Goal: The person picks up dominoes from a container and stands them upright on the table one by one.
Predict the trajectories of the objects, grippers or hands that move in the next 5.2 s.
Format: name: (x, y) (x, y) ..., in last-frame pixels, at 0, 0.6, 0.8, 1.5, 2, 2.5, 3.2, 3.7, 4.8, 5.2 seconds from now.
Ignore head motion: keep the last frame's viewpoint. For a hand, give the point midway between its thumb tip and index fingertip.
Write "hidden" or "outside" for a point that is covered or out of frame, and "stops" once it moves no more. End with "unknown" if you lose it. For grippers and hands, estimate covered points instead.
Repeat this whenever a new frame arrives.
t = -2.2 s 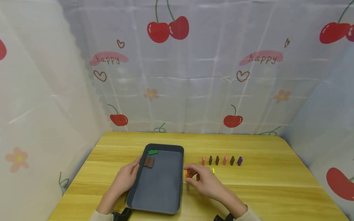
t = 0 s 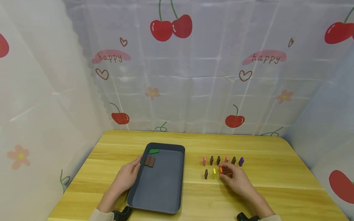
right hand: (220, 171) (221, 171) (221, 171) (219, 166) (207, 169) (186, 168) (163, 161) (154, 158) (153, 163) (153, 166)

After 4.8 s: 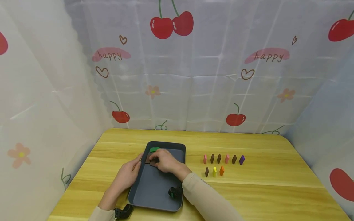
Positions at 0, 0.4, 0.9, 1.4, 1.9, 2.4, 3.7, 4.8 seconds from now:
brown domino: (153, 161) (153, 163) (154, 162) (154, 163) (154, 163) (153, 160) (171, 165) (191, 173)
right hand: (154, 162) (153, 164) (154, 166) (153, 166) (152, 166) (152, 162) (168, 167) (189, 175)

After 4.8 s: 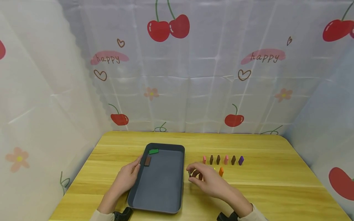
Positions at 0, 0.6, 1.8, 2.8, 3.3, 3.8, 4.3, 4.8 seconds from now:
brown domino: (190, 174) (203, 170) (227, 163) (228, 169) stops
right hand: (188, 176) (201, 172) (226, 163) (228, 168) (228, 169) (228, 170) (229, 167) (223, 164)

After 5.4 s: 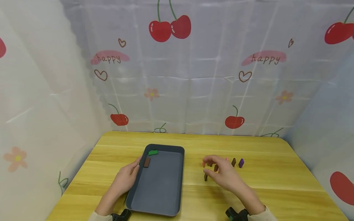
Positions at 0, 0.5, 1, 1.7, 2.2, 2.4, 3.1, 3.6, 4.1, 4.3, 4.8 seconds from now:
right hand: (205, 167) (188, 164) (176, 160) (159, 159) (150, 162) (148, 162) (150, 163) (149, 167) (149, 170) (149, 168) (148, 165)

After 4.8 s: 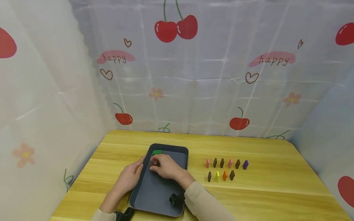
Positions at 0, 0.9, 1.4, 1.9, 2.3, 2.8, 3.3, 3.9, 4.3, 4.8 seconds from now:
brown domino: (153, 163) (159, 164) (168, 166) (176, 170) (186, 170) (197, 172) (209, 176) (228, 176) (241, 176) (241, 176)
right hand: (152, 165) (157, 167) (165, 168) (173, 171) (184, 172) (195, 174) (207, 177) (227, 176) (239, 175) (241, 175)

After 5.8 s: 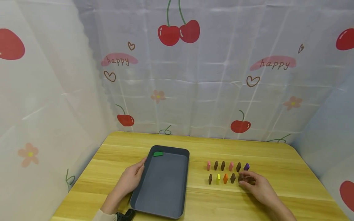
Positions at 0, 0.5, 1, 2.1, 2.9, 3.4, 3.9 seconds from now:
right hand: (241, 177) (243, 170) (226, 165) (177, 162) (161, 155) (157, 156) (156, 155)

